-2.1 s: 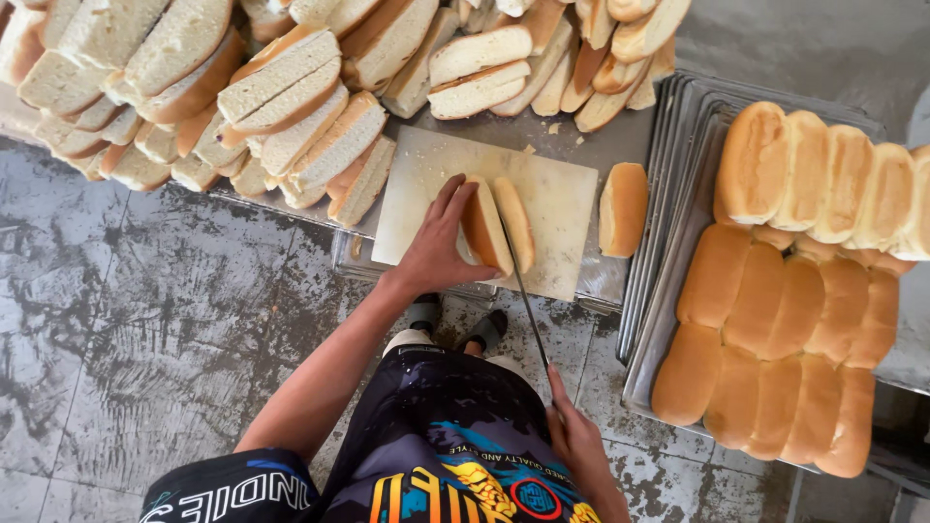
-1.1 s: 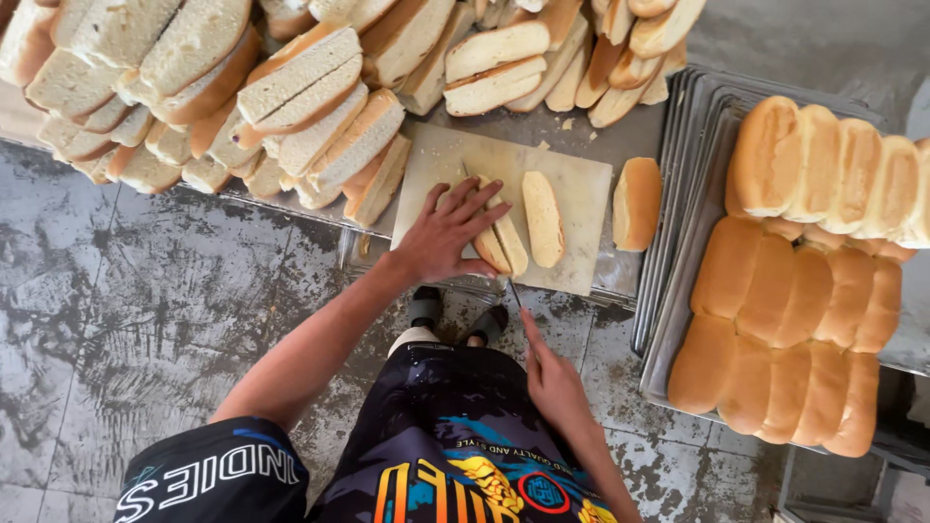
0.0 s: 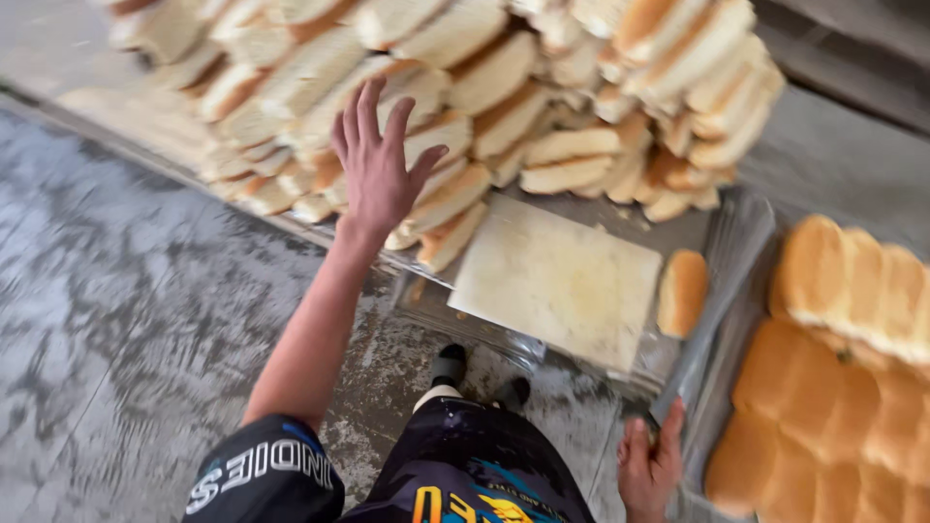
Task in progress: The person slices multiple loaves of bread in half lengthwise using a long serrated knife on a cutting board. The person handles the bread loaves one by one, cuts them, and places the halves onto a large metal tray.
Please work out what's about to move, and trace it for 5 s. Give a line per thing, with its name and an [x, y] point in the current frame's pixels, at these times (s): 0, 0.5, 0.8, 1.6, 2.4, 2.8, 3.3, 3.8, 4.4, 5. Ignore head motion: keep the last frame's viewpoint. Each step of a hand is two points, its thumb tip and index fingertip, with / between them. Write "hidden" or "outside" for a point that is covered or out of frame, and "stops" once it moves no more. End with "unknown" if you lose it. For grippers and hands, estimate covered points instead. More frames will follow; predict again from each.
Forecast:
long serrated knife: [712, 312] [742, 350] [638, 315] [563, 297] [555, 300] [549, 321] [537, 339] [553, 352] [720, 304] [655, 293]
golden bread roll: [682, 293] [653, 275] [582, 282] [554, 282] [551, 286] [536, 291] [526, 304] [545, 294] [559, 209] [303, 67]
left hand: [441, 156]/[409, 104] [674, 274]/[648, 231] [592, 285]/[561, 246] [560, 318]/[539, 241] [554, 328]/[542, 243] [534, 335]/[511, 249] [528, 345]/[531, 265] [524, 330]/[552, 264] [533, 238]/[550, 179] [361, 89]/[351, 47]
right hand: [636, 421]/[678, 392] [649, 449]/[693, 428] [613, 434]/[642, 399] [570, 406]/[583, 358] [562, 402]/[573, 355] [565, 445]/[578, 397] [553, 446]/[561, 396] [580, 484]/[588, 437] [658, 414]/[696, 386] [599, 401]/[637, 374]

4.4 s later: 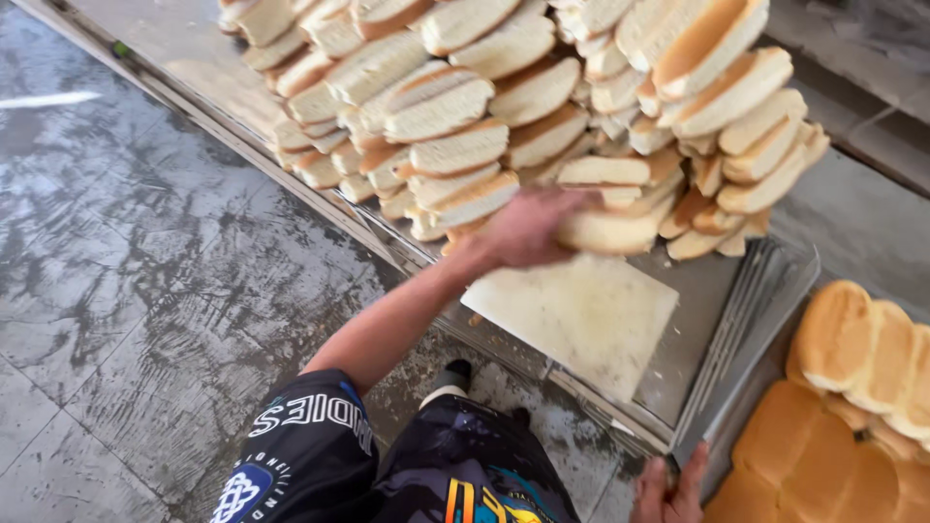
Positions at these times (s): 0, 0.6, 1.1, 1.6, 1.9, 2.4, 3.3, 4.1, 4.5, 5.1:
long serrated knife: [744, 363] [679, 337] [816, 434] outside outside [654, 357] [617, 346] [588, 369] [631, 338] [607, 326]
golden bread roll: [603, 230] [402, 62] stops
golden bread roll: [833, 334] [833, 334] [833, 334] [769, 309] [670, 233] [509, 277] [514, 279] [509, 270] [561, 295] [570, 295]
golden bread roll: [883, 353] [883, 353] [883, 353] [820, 329] [708, 308] [545, 277] [545, 284] [539, 288] [590, 304] [594, 306]
golden bread roll: [917, 378] [917, 378] [917, 378] [871, 342] [780, 280] [581, 282] [584, 299] [576, 301] [629, 306] [637, 308]
golden bread roll: outside outside outside outside [850, 303] [622, 297] [622, 307] [708, 291] stops
golden bread roll: outside outside outside outside outside [666, 307] [740, 312] stops
left hand: [571, 255]/[599, 202] [443, 86]/[444, 48] [761, 325]/[798, 288] [821, 322]/[839, 288] [695, 272]/[752, 250] [587, 359]/[599, 298] [573, 347]/[579, 271] [535, 349]/[562, 272] [575, 349]/[590, 271] [586, 352]/[594, 271]
right hand: [660, 461]/[704, 441] [602, 432]/[646, 413] [667, 483]/[728, 486] outside [739, 493]/[814, 489] [604, 455]/[642, 425] [589, 468]/[614, 432] [573, 467]/[594, 427] [607, 448]/[634, 411] [593, 420]/[613, 379]

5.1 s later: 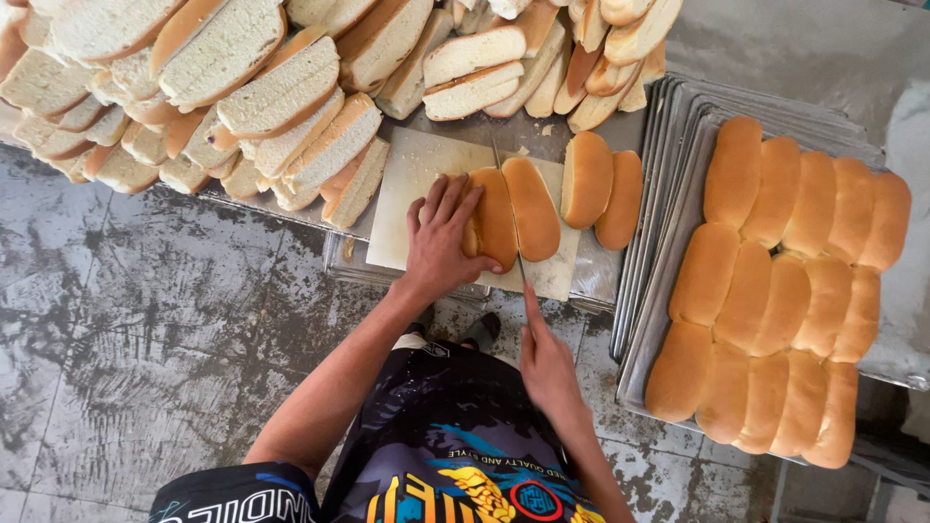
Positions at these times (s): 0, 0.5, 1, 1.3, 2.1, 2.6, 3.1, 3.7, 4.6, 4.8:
long serrated knife: [513, 235] [488, 244] [476, 234] [508, 264] [493, 250] [490, 248] [486, 258] [492, 260] [504, 282] [526, 307]
golden bread roll: [453, 221] [460, 231] [453, 228] [462, 228] [466, 222] [464, 220] [464, 226] [454, 225] [469, 254] [468, 236]
golden bread roll: [493, 219] [499, 220] [499, 220] [513, 207] [522, 205] stops
golden bread roll: [532, 208] [532, 208] [532, 208] [550, 198] [568, 196] stops
left hand: [497, 270]/[477, 183] [474, 253]/[449, 182] [472, 248]/[442, 177] [476, 247]/[446, 184] [482, 258]/[448, 176] [481, 258]/[446, 180] [481, 272]/[444, 179] [468, 279]/[429, 183] [481, 286]/[477, 198] [451, 258]/[480, 191]
right hand: [524, 333]/[533, 286] [502, 371]/[513, 325] [487, 341]/[496, 294] [520, 368]/[530, 326] [514, 357]/[521, 305] [511, 356]/[517, 307] [500, 337]/[504, 290] [524, 386]/[529, 339] [532, 358]/[524, 332] [573, 394]/[574, 362]

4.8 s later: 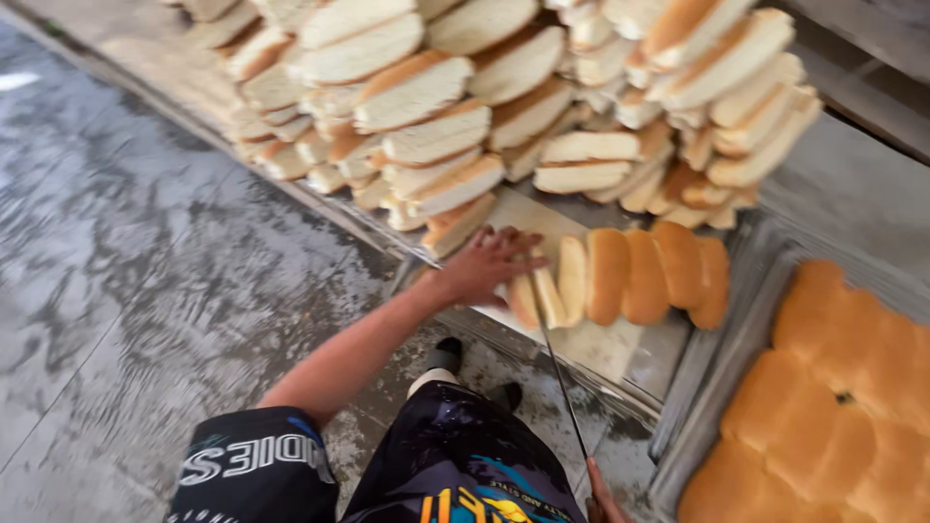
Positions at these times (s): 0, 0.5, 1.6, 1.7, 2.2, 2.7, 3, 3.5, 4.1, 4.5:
long serrated knife: [559, 378] [704, 370] [625, 328] [605, 329] [570, 252] [563, 276] [568, 365] [542, 263] [538, 310] [607, 389]
golden bread roll: [533, 295] [584, 274] hidden hidden hidden hidden hidden hidden hidden hidden
golden bread roll: [606, 276] [606, 276] [594, 295] [574, 290] [571, 291] [572, 288] [579, 293] [547, 288] [550, 297] [573, 308]
left hand: [509, 311]/[552, 259] [559, 289]/[580, 253] [586, 306]/[566, 252] [565, 297]/[539, 247] [559, 337]/[555, 250] [560, 337]/[555, 246] [559, 340]/[558, 253] [533, 337]/[518, 255] [533, 340]/[556, 274] [527, 303]/[571, 279]
right hand: [588, 479]/[597, 445] [641, 455]/[682, 436] [598, 439]/[626, 404] [590, 445]/[615, 407] [567, 367]/[582, 325] [563, 386]/[577, 342] [571, 486]/[586, 439] [542, 373]/[557, 329] [540, 415]/[554, 369] [602, 500]/[622, 467]

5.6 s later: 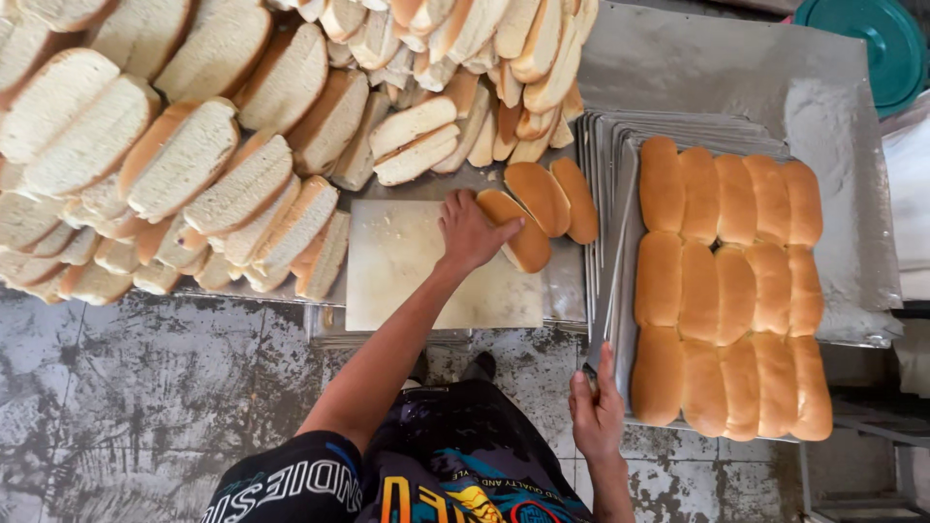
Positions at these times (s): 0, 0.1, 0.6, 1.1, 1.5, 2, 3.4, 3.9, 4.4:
long serrated knife: [609, 276] [597, 264] [499, 315] [487, 295] [482, 285] [489, 307] [568, 344] [606, 260] [593, 260]
golden bread roll: [514, 230] [515, 229] [465, 275] [470, 278] [471, 278] [465, 273] [491, 272] outside hidden
left hand: [519, 222]/[471, 191] [528, 231]/[486, 188] [479, 309]/[438, 232] [486, 311]/[444, 235] [489, 315]/[442, 234] [480, 316]/[438, 237] [463, 298]/[488, 258] [212, 1]/outside unknown
right hand: [577, 373]/[606, 338] [572, 377]/[598, 339] [541, 427]/[540, 373] [526, 401]/[524, 350] [524, 394]/[521, 347] [537, 422]/[534, 373] [588, 429]/[597, 396] [588, 373]/[608, 337] [571, 374]/[595, 337]

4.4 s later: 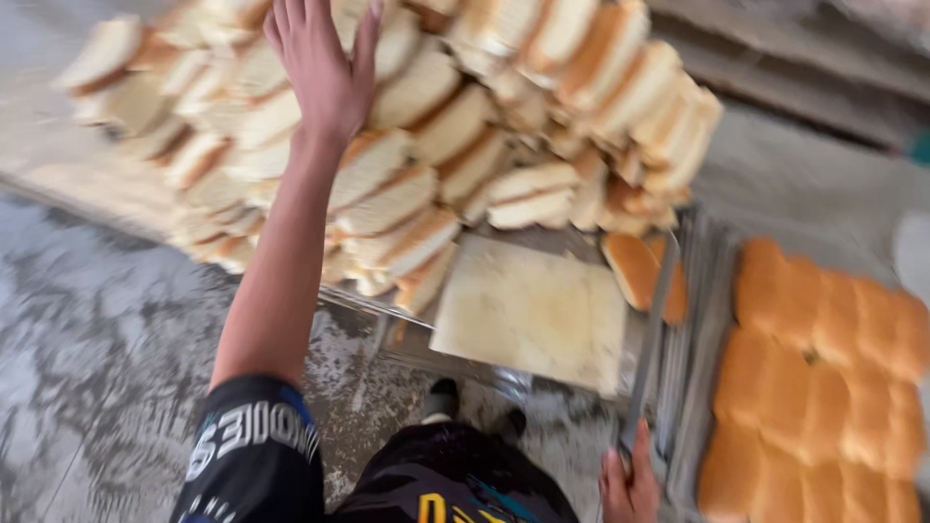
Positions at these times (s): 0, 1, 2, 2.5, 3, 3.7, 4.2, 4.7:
long serrated knife: [651, 334] [568, 354] [539, 331] [517, 331] [515, 347] [623, 401] [754, 359] [728, 313]
golden bread roll: [632, 270] [541, 323] [540, 321] [523, 331] [512, 332] [577, 326] [660, 106] hidden
golden bread roll: [673, 283] [673, 283] [673, 283] [673, 283] [673, 283] [673, 283] [673, 283] [650, 287]
right hand: [611, 444]/[640, 411] [592, 480]/[601, 428] [556, 438]/[563, 391] [547, 444]/[552, 395] [539, 444]/[540, 397] [614, 510]/[636, 482] [692, 473]/[726, 447] [682, 444]/[716, 407]

